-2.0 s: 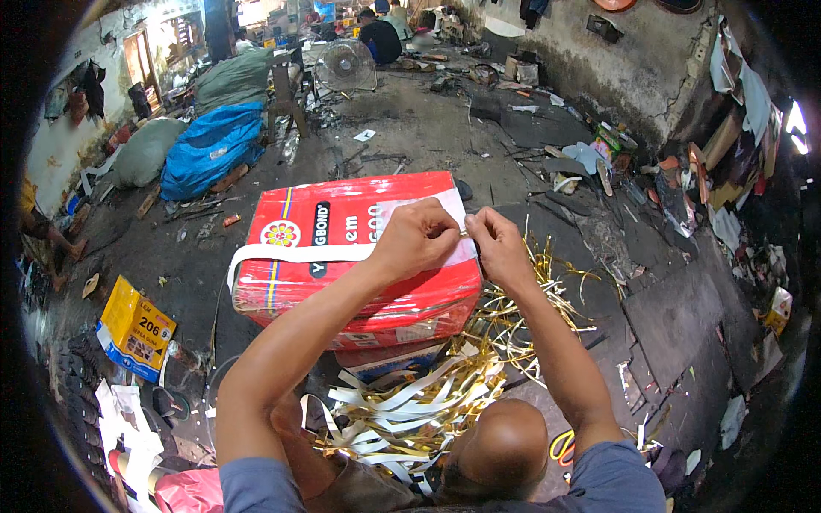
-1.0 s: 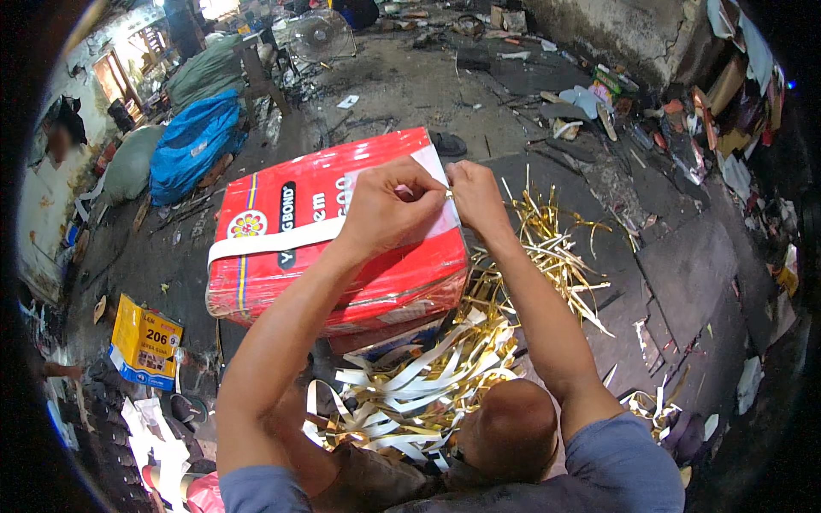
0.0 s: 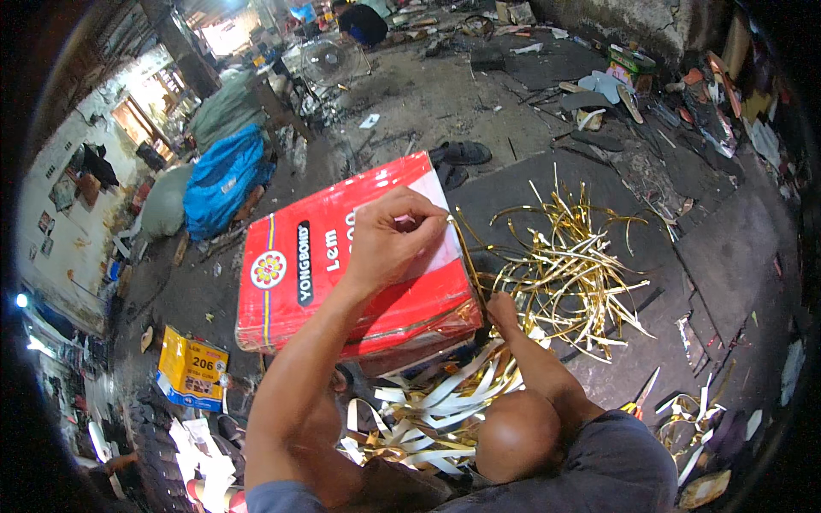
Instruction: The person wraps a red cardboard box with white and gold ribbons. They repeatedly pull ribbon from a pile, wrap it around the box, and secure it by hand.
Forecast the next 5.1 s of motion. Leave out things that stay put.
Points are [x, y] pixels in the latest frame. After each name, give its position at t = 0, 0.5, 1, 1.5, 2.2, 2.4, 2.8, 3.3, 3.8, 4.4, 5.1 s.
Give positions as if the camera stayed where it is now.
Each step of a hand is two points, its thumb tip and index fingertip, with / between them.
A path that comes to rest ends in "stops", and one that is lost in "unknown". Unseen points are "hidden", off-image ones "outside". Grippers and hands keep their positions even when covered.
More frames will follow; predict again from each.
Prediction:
white and gold ribbon strip: [467, 259] [469, 267] [484, 268] [508, 267] [634, 237] hidden hidden hidden hidden hidden hidden
white and gold ribbon strip: hidden hidden hidden hidden [449, 384] [478, 383] [372, 392] [166, 371] [324, 312] [299, 272] [310, 264]
left hand: [435, 221]/[437, 221] [435, 222]/[442, 216] [433, 227]/[444, 216] [445, 253]/[457, 209] [443, 402]/[433, 391] [481, 398]/[471, 377] [350, 389]/[349, 388] [141, 373]/[143, 373] [289, 310]/[293, 309] [402, 241]/[389, 209] [435, 237]/[434, 227]
right hand: [488, 300]/[488, 303] [499, 311]/[502, 308] [520, 303]/[526, 303] [526, 301]/[540, 301] [657, 230]/[655, 233] [526, 323]/[520, 306] [416, 418]/[424, 399] [476, 372]/[484, 370] [369, 330]/[375, 325] [425, 233]/[426, 211] [456, 240]/[449, 225]

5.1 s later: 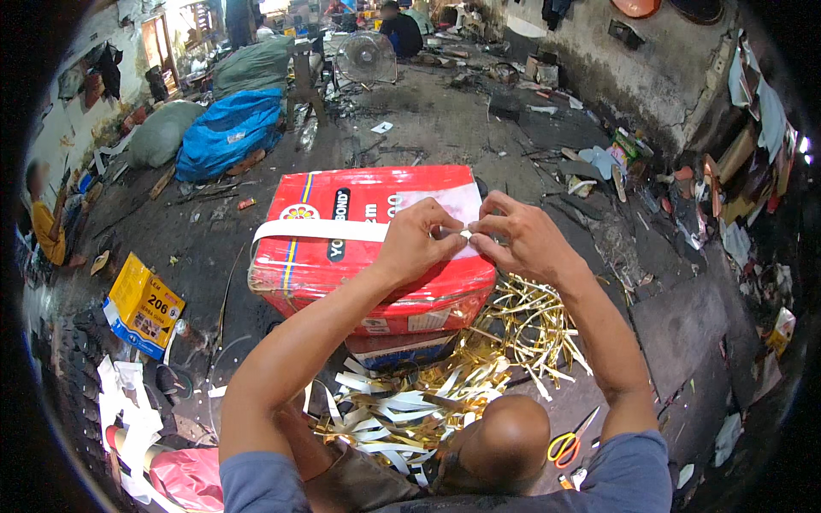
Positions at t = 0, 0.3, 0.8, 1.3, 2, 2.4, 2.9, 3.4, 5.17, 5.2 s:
white and gold ribbon strip: [340, 230] [339, 230] [331, 230] [348, 233] [353, 235] [353, 238] [454, 267] [453, 282] hidden hidden
left hand: [459, 237]/[458, 229] [462, 235]/[457, 231] [457, 227]/[453, 225] [472, 227]/[471, 228] [472, 227]/[471, 228] [468, 223]/[468, 224] [461, 224]/[463, 222] [463, 224]/[471, 222] [416, 362]/[408, 354] [397, 352]/[389, 345]
right hand: [478, 243]/[475, 230] [477, 235]/[479, 227] [473, 220]/[484, 219] [489, 219]/[484, 240] [478, 198]/[478, 216] [456, 286]/[450, 286] [452, 307]/[453, 314] [453, 329]/[453, 334] [481, 371]/[476, 356] [488, 364]/[482, 350]

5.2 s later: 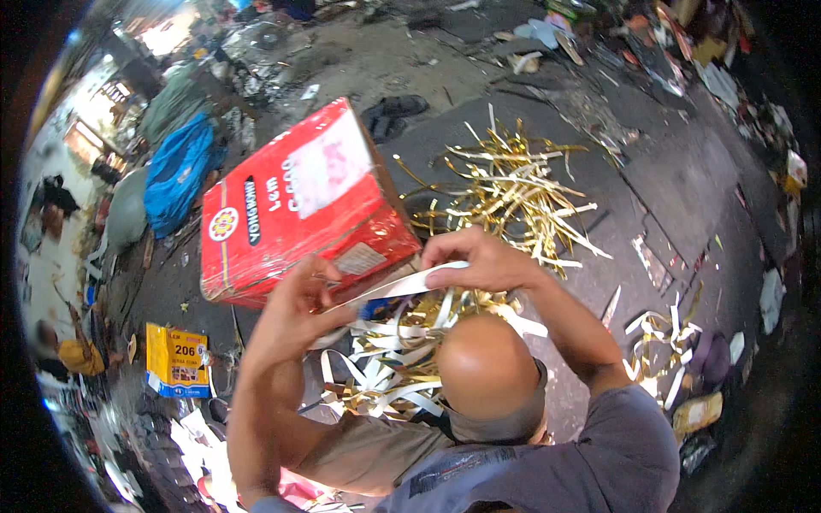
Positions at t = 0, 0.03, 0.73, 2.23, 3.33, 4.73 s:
white and gold ribbon strip: [378, 292] [372, 288] [255, 219] [263, 213] [270, 211] [399, 193]
left hand: [356, 304]/[348, 298] [331, 301]/[324, 297] [349, 166]/[342, 146] [357, 153]/[355, 152] [365, 148]/[365, 148] [355, 153]/[357, 153]
right hand: [430, 289]/[424, 274] [430, 281]/[424, 267] [351, 158]/[355, 138] [375, 130]/[392, 145] [369, 111]/[384, 127] [431, 228]/[432, 231]

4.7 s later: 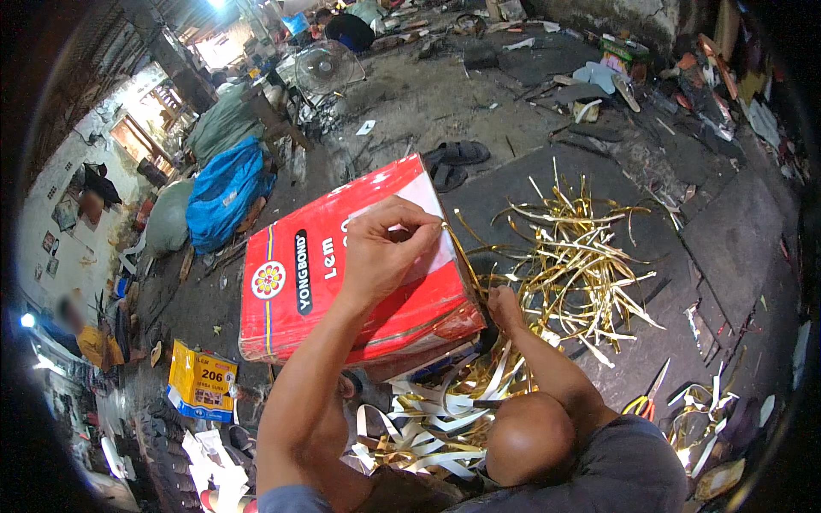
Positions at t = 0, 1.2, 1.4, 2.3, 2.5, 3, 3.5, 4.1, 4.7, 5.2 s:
white and gold ribbon strip: [464, 260] [515, 302] hidden hidden hidden hidden hidden hidden hidden hidden
white and gold ribbon strip: hidden hidden hidden [326, 314] [317, 292] [308, 291] [310, 271] [309, 275] [316, 277] [324, 276]
left hand: [428, 225]/[430, 226] [495, 359]/[501, 343] [455, 404]/[464, 390] [226, 308]/[218, 317] [270, 274]/[259, 252] [428, 240]/[422, 224] [436, 234]/[432, 224] [427, 225]/[425, 219] [445, 215]/[440, 215] [438, 220]/[438, 224]
right hand: [490, 293]/[490, 295] [542, 292]/[540, 290] [634, 247]/[620, 249] [434, 308]/[436, 295] [420, 250]/[428, 238] [434, 233]/[439, 218] [450, 233]/[447, 216] [447, 207]/[462, 198] [465, 199]/[471, 222] [445, 176]/[460, 190]

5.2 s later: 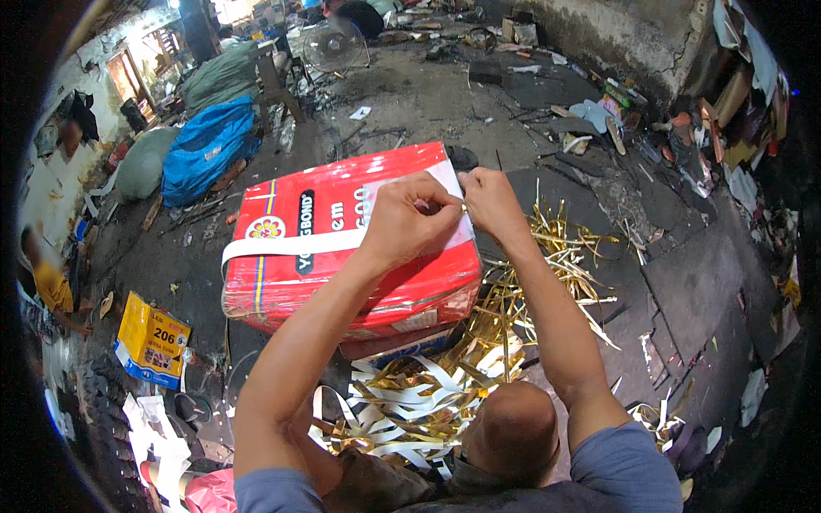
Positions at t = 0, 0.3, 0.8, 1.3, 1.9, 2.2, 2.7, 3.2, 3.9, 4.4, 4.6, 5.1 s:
white and gold ribbon strip: [321, 242] [321, 243] [324, 242] [325, 246] [450, 264] [455, 271] [485, 305] hidden hidden hidden hidden hidden
white and gold ribbon strip: hidden hidden hidden hidden hidden hidden hidden [474, 379] [301, 233] [304, 240] stops
left hand: [451, 207]/[449, 211] [450, 209]/[449, 209] [447, 208]/[447, 207] [442, 209]/[443, 207] [441, 213]/[452, 204] [432, 220]/[452, 206] [494, 358]/[516, 335] [466, 391]/[455, 376] [257, 244]/[249, 229] [437, 216]/[433, 202] [438, 220]/[434, 211] [443, 219]/[442, 212]
right hand: [457, 171]/[464, 187] [460, 190]/[460, 208] [458, 227]/[457, 237] [455, 269]/[458, 276] [466, 316]/[469, 315] [481, 311]/[483, 313] [510, 297]/[509, 303] [487, 351]/[477, 328] [430, 216]/[426, 207] [450, 217]/[454, 197] [454, 219]/[455, 207] [460, 219]/[459, 205]

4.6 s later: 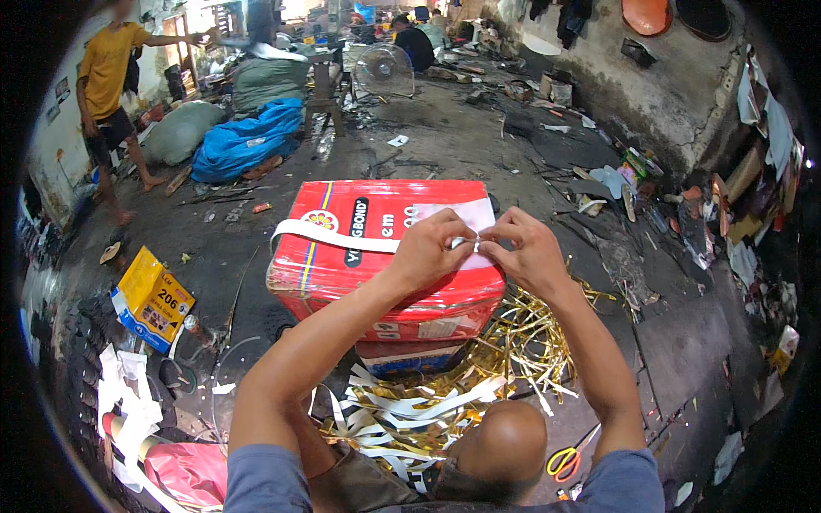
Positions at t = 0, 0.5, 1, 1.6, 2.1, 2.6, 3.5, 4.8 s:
white and gold ribbon strip: [353, 242] [353, 240] [353, 235] [365, 248] [367, 250] [365, 254] [463, 298] hidden
left hand: [472, 247]/[469, 239] [476, 247]/[475, 241] [474, 239]/[469, 238] [487, 241]/[485, 241] [485, 240]/[483, 243] [482, 240]/[483, 240] [477, 243]/[488, 238] [453, 385]/[451, 382]
right hand: [486, 248]/[488, 239] [490, 249]/[491, 238] [489, 236]/[497, 230] [501, 236]/[502, 254] [490, 205]/[494, 223] [482, 250]/[479, 263] [464, 347]/[468, 345] [458, 394]/[455, 364]

